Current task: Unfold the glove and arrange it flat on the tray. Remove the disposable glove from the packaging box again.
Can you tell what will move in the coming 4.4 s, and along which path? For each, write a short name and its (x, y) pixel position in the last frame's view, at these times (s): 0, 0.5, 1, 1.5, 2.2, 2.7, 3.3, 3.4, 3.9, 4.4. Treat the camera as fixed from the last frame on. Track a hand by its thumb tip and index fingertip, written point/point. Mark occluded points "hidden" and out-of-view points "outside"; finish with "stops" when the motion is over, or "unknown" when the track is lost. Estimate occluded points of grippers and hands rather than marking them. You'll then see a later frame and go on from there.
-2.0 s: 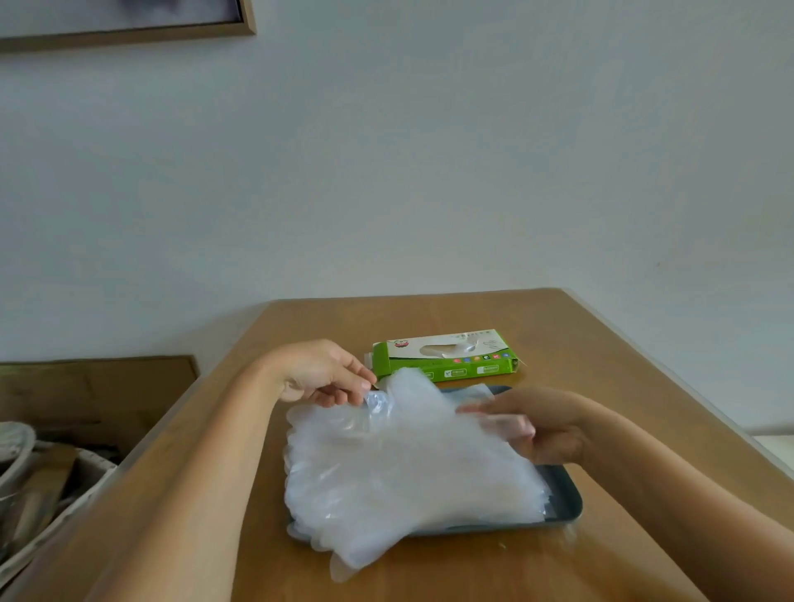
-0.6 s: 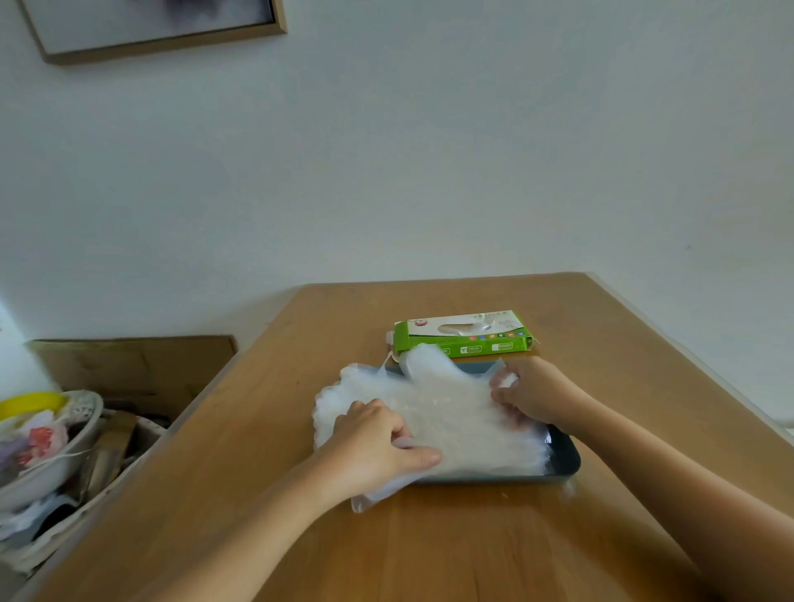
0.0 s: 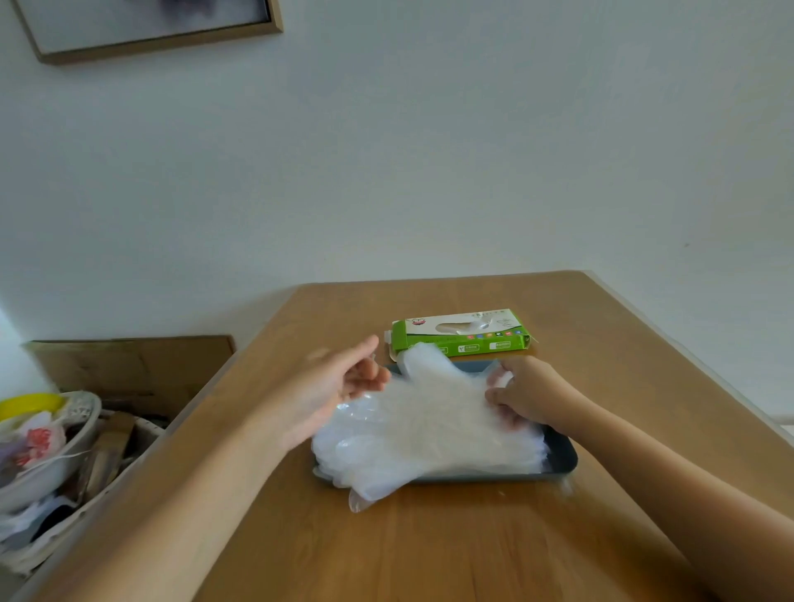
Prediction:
clear plastic disposable glove: hidden hidden hidden hidden (473, 328) (468, 322) (465, 312) (459, 320) (462, 296) (466, 298)
left hand: (385, 346)/(384, 378) (453, 422)/(444, 377) (411, 425)/(392, 371) (379, 351)/(372, 325) (411, 340)/(418, 319) (412, 341)/(416, 320) (411, 341)/(417, 320) (411, 340)/(417, 320) (398, 314)/(401, 311) (455, 304)/(452, 297)
right hand: (491, 391)/(492, 384) (487, 371)/(501, 348) (433, 447)/(422, 387) (459, 330)/(450, 315) (461, 330)/(463, 333) (480, 303)/(477, 312) (457, 328)/(449, 290) (453, 320)/(448, 310) (465, 267)/(463, 285) (462, 269)/(458, 277)

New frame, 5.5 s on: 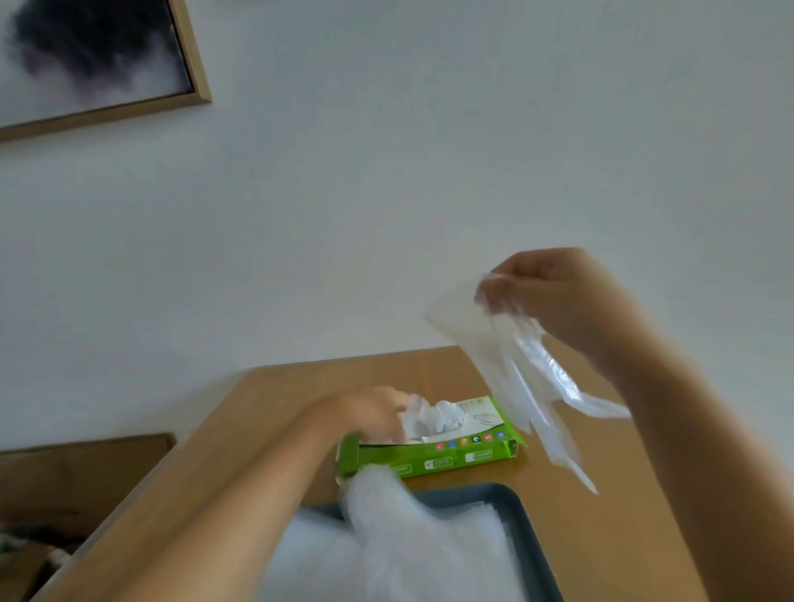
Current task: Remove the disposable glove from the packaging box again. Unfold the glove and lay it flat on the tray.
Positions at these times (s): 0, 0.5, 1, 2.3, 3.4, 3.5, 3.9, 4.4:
clear plastic disposable glove: (515, 360) (527, 425) outside (384, 586) outside outside outside outside
left hand: (400, 442)/(418, 412) (495, 417)/(510, 391) (453, 518)/(448, 522) (308, 563)/(318, 557) outside/(406, 569) outside/(406, 557) outside/(333, 534) (392, 469)/(399, 436)
right hand: (487, 287)/(482, 300) (472, 329)/(473, 357) outside/(458, 382) (456, 562)/(455, 566) (422, 555)/(389, 531) outside/(380, 554) outside/(402, 552) (413, 443)/(411, 409)

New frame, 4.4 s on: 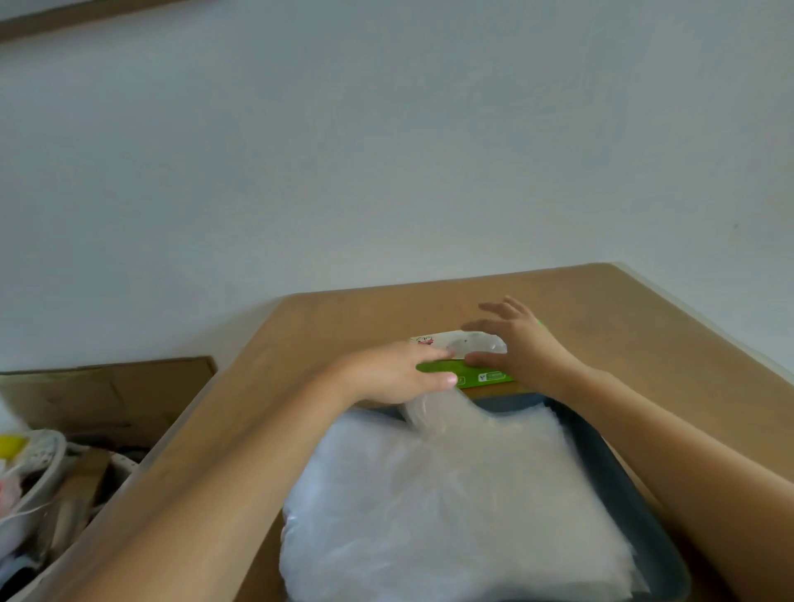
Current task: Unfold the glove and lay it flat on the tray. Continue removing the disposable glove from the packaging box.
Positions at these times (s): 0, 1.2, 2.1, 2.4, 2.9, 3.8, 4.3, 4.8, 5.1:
clear plastic disposable glove: (478, 344) (570, 335) (419, 467) (436, 473) (452, 484) (445, 493) hidden hidden hidden
clear plastic disposable glove: hidden hidden hidden hidden hidden hidden (482, 351) (481, 345) (483, 319)
left hand: (454, 376)/(454, 350) (529, 322)/(525, 314) (394, 409)/(392, 408) (400, 389)/(400, 384) (487, 495)/(469, 429) (417, 367)/(405, 345) (433, 367)/(432, 333) stops
right hand: (466, 357)/(462, 327) (527, 230)/(531, 188) (481, 437)/(497, 443) (517, 451)/(537, 469) (506, 423)/(515, 388) (511, 347)/(496, 343) (467, 351)/(469, 352) (479, 335)/(480, 343) (514, 285)/(508, 295)

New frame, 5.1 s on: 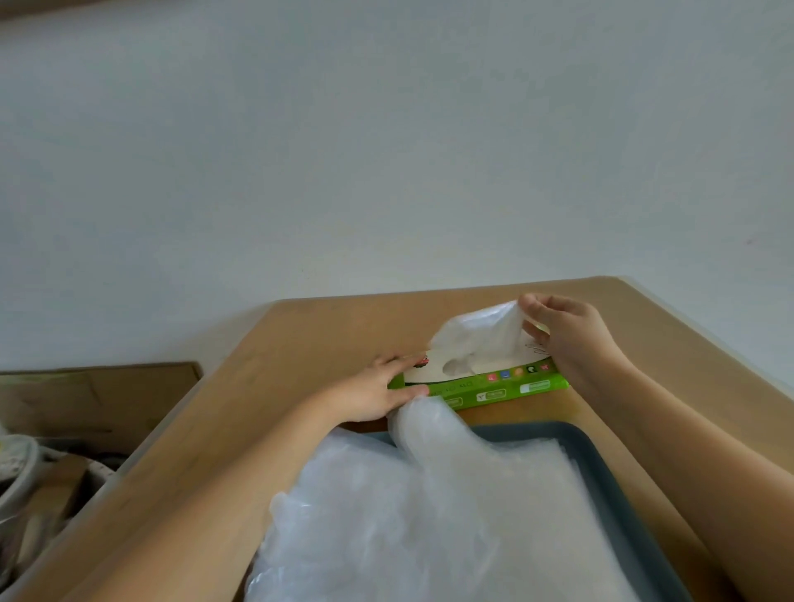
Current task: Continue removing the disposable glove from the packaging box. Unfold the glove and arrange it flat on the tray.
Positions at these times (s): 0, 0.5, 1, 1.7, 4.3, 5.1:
clear plastic disposable glove: (484, 336) (480, 352) (510, 282) (504, 307) (509, 411) (413, 483)
left hand: (427, 386)/(428, 355) (425, 392)/(428, 363) (420, 394)/(430, 365) (465, 303)/(461, 290) (468, 420)/(462, 405) (359, 387)/(410, 464)
right hand: (519, 301)/(512, 311) (471, 337)/(467, 320) (547, 247)/(537, 245) (520, 267)/(514, 270) (530, 299)/(480, 314) (501, 432)/(469, 445)

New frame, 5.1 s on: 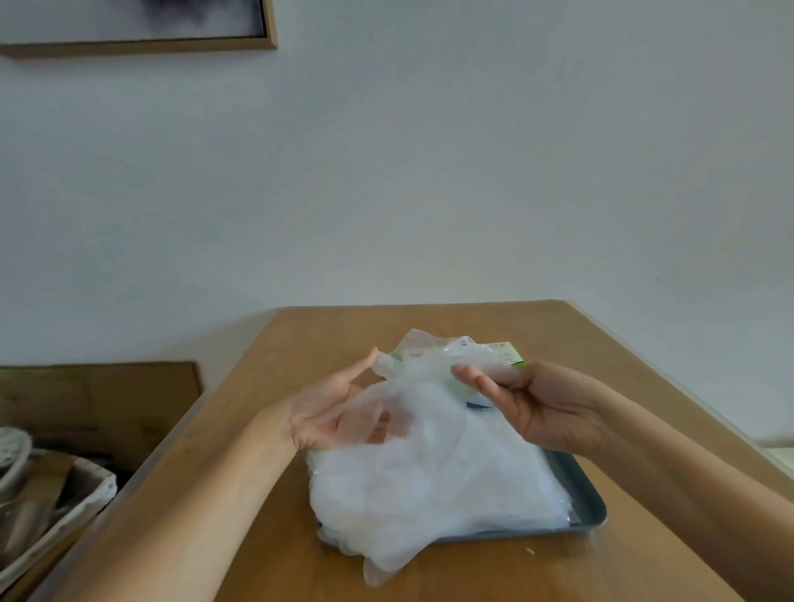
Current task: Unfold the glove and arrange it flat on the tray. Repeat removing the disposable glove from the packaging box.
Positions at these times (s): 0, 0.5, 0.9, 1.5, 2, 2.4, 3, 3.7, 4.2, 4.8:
clear plastic disposable glove: (424, 416) (424, 452) (433, 455) (438, 466) (426, 458) (430, 469) (433, 463) (433, 463) hidden hidden
clear plastic disposable glove: (437, 348) (437, 348) (437, 348) (437, 348) (437, 348) (437, 348) (437, 348) (437, 317) (455, 314) (527, 375)
left hand: (388, 354)/(420, 408) (383, 437)/(403, 432) (397, 418)/(391, 438) (425, 430)/(439, 422) (404, 456)/(425, 442) (429, 526)/(428, 432) (389, 363)/(373, 359) (388, 263)/(386, 271) (545, 313)/(552, 325) (496, 347)/(482, 331)
right hand: (482, 379)/(464, 382) (476, 416)/(462, 445) (499, 423)/(492, 434) (484, 417)/(494, 415) (413, 508)/(400, 502) (452, 506)/(422, 454) (477, 413)/(475, 408) (509, 354)/(506, 345) (498, 292)/(495, 311) (522, 303)/(477, 315)

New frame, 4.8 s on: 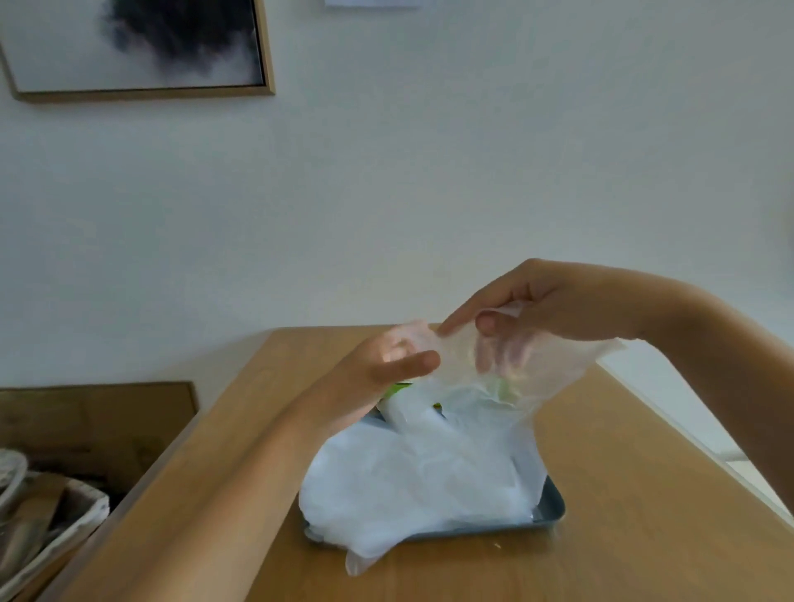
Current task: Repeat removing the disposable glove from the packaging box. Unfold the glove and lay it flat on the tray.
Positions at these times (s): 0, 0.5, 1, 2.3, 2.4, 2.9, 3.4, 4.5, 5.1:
clear plastic disposable glove: (484, 385) (427, 403) (412, 474) (417, 485) (415, 487) (415, 491) hidden hidden hidden
clear plastic disposable glove: hidden hidden hidden hidden hidden hidden (453, 378) (455, 349) (475, 348)
left hand: (455, 361)/(450, 348) (382, 387)/(377, 397) (362, 411)/(352, 404) (371, 524)/(371, 431) (367, 508)/(374, 431) (396, 384)/(395, 366) (402, 393)/(400, 366) (400, 392)/(400, 363) (391, 349)/(395, 335)
right hand: (474, 324)/(438, 334) (480, 357)/(462, 364) (470, 433)/(481, 453) (504, 520)/(458, 426) (500, 503)/(458, 426) (442, 377)/(436, 378) (441, 378)/(442, 383) (458, 325)/(461, 326) (488, 307)/(485, 309)

